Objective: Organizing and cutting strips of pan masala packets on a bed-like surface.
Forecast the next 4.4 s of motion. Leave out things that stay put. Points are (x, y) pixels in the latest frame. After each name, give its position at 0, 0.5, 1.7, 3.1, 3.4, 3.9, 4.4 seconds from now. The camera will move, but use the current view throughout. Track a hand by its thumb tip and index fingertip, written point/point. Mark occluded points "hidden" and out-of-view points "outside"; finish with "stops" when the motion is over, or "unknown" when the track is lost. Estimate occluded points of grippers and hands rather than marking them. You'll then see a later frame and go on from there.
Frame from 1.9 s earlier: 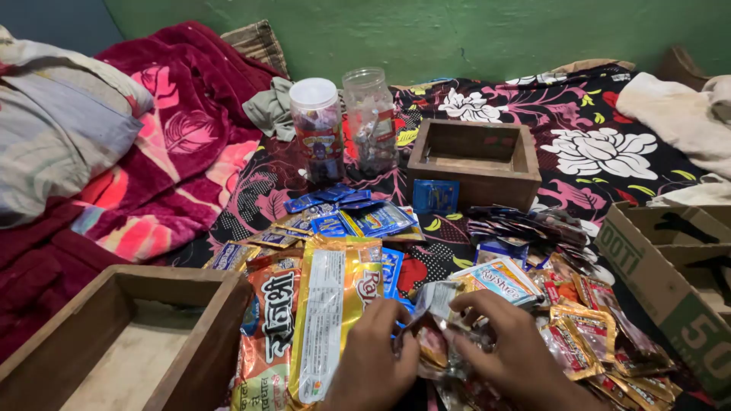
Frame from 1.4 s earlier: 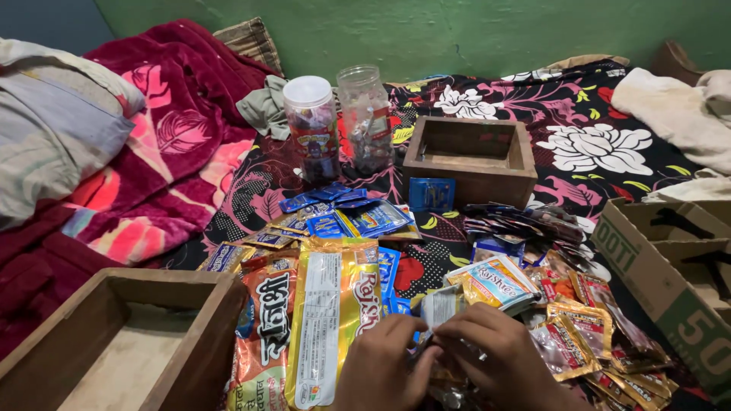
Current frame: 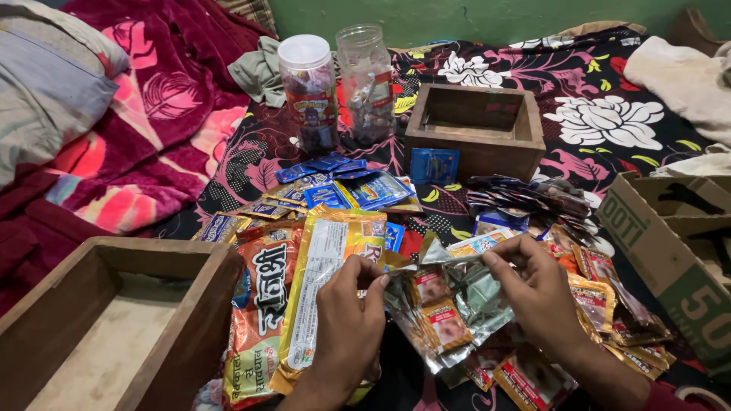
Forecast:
silver foil wrapper: (455, 308) (421, 315) hidden hidden hidden hidden hidden
red and gold sachet strip: (440, 313) (441, 321) (449, 291) (455, 299) (455, 299) hidden hidden
large yellow Rajshree bag: (329, 291) (329, 291) (329, 291) (412, 239) (405, 239) (402, 248) (386, 254)
left hand: (380, 277)/(375, 278) (409, 291)/(399, 289) (253, 379)/(266, 343) (338, 245)/(336, 234) (361, 259)/(313, 221) (418, 279)/(383, 220) (480, 272)/(438, 257)
right hand: (489, 259)/(491, 259) (434, 339)/(439, 287) (448, 290)/(447, 275) (506, 224)/(494, 230) (492, 233)/(482, 230) (487, 250)/(481, 235) (479, 284)/(479, 282)

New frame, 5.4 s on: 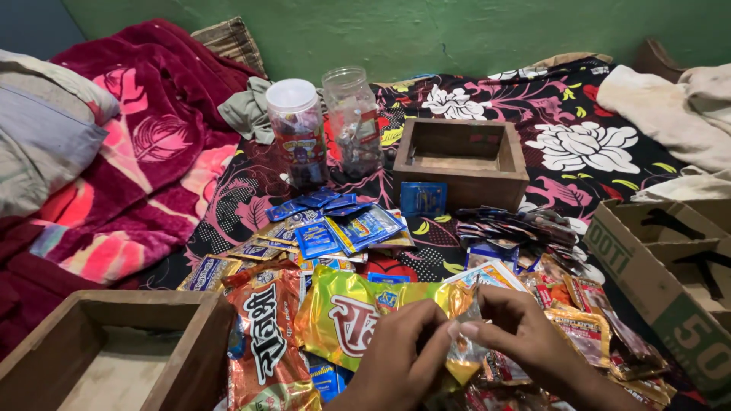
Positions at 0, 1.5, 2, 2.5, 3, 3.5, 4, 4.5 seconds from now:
large yellow Rajshree bag: (386, 325) (379, 321) (382, 315) (386, 320) (387, 332) (400, 320) (442, 348) (412, 357)
left hand: (456, 332)/(440, 339) (458, 355)/(442, 343) (457, 342)/(439, 337) (440, 296)/(427, 321) (454, 324)/(437, 321) (458, 308)/(449, 309) (498, 312)/(472, 266) (477, 351)/(472, 319)
right hand: (466, 328)/(469, 330) (475, 329)/(492, 342) (498, 299)/(513, 306) (463, 314)/(467, 294) (469, 324)/(491, 329) (510, 292)/(496, 284) (491, 299)/(492, 286) (494, 314)/(483, 291)

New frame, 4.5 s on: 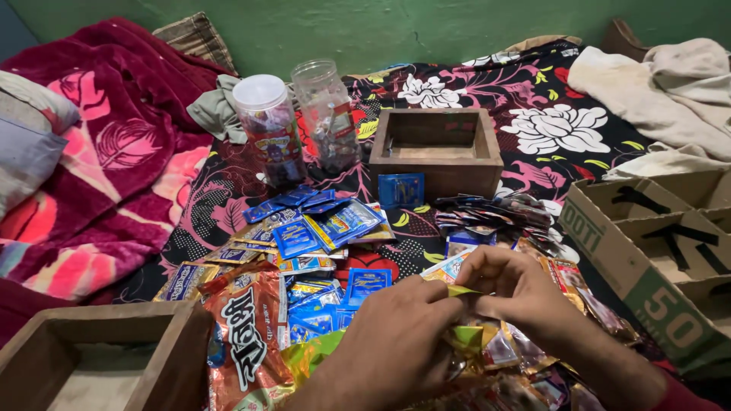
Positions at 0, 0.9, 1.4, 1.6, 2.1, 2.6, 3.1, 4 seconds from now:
large yellow Rajshree bag: (394, 360) (404, 359) (404, 353) (403, 359) (397, 357) (393, 353) (408, 325) outside
left hand: (458, 350)/(451, 318) (450, 324)/(457, 291) (448, 314)/(436, 296) (454, 321)/(441, 303) (388, 358)/(367, 308) (392, 329)/(391, 298) (340, 361)/(351, 309) (82, 238)/(65, 212)
right hand: (476, 309)/(464, 285) (493, 313)/(473, 299) (499, 316)/(483, 295) (488, 305)/(477, 308) (470, 310)/(461, 287) (453, 331)/(443, 308) (483, 289)/(466, 269) (488, 252)/(479, 262)

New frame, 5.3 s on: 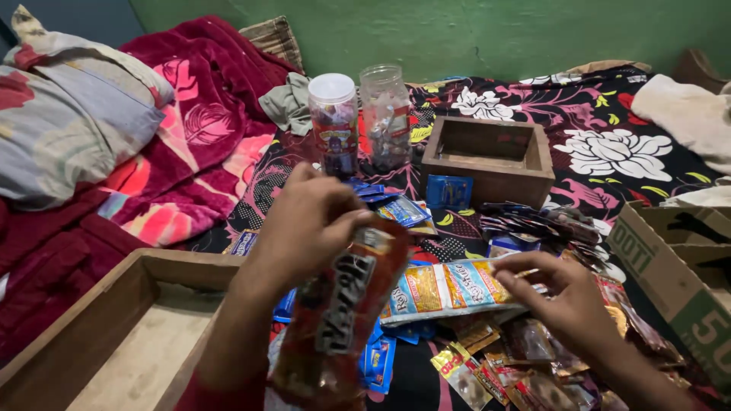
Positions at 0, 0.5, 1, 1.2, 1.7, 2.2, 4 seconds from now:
large orange Rajshree bag: (340, 311) (430, 281) (447, 267) (439, 256) (440, 226) (484, 255) (517, 277)
white, blue and orange sachet strip: (451, 289) (500, 270) stops
left hand: (363, 220)/(350, 216) (411, 194)/(417, 210) (429, 212)/(430, 221) (429, 198)/(433, 206) (403, 185)/(413, 187) (424, 282)/(415, 273) (439, 312)/(423, 272)
right hand: (506, 280)/(499, 271) (471, 331)/(455, 291) (488, 285)/(481, 255) (497, 243)/(486, 208) (452, 302)/(463, 195) (480, 289)/(429, 242) unknown

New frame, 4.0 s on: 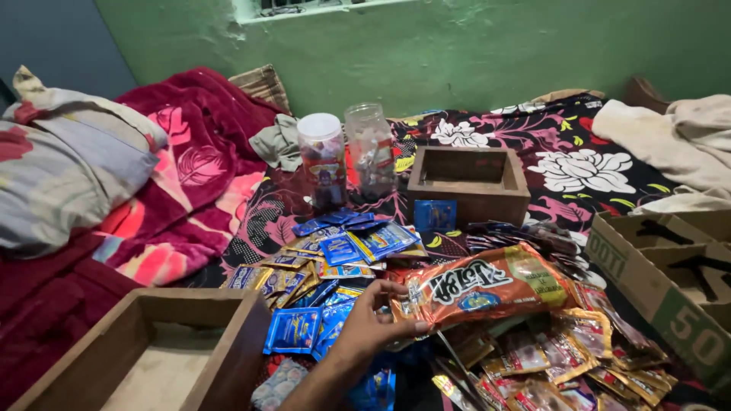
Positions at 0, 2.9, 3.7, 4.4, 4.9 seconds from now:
large orange Rajshree bag: (485, 285) (464, 299) (444, 285) (408, 274) (408, 274)
black-handled scissors: hidden (435, 349) (410, 327) (417, 325) (445, 326)
orange wrapper end piece: hidden hidden (386, 341) (379, 348) (326, 304)
left hand: (420, 326)/(404, 290) (421, 364)/(393, 325) (400, 367)/(389, 322) (378, 389)/(389, 336) (338, 326)/(336, 310)

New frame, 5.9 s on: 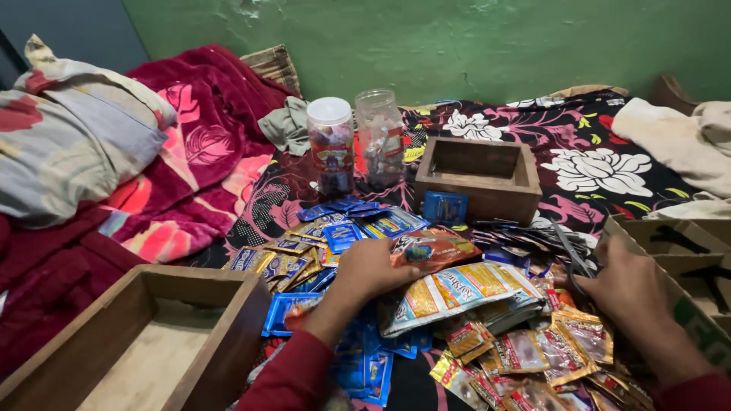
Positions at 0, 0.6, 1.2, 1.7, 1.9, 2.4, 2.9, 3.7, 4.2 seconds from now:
large orange Rajshree bag: (432, 251) (422, 202) (543, 185) (536, 187) (514, 197) (329, 256) hidden hidden hidden
black-handled scissors: (580, 265) (568, 266) (546, 268) stops
orange wrapper end piece: (299, 313) (299, 313) (299, 313) (347, 281) (352, 255) (292, 250) hidden hidden hidden
gold and blue Rajshree sachet strip: hidden hidden (420, 329) (420, 329) (420, 329) (420, 329) (420, 329) (423, 287) (421, 265)
left hand: (420, 279)/(390, 257) (390, 231)/(396, 243) (404, 252)/(414, 235) (335, 305)/(336, 281) (340, 270)/(347, 256) (291, 274)/(287, 236) (136, 322)/(99, 275) (435, 319)/(406, 268) (410, 264)/(409, 241)
right hand: (570, 281)/(604, 260) (523, 252)/(529, 226) (563, 173)/(555, 153) (571, 179)/(531, 183) (521, 202)/(508, 204) (451, 287)/(438, 263) (465, 262)/(461, 258) (458, 259)/(457, 236) (443, 261)/(439, 217)

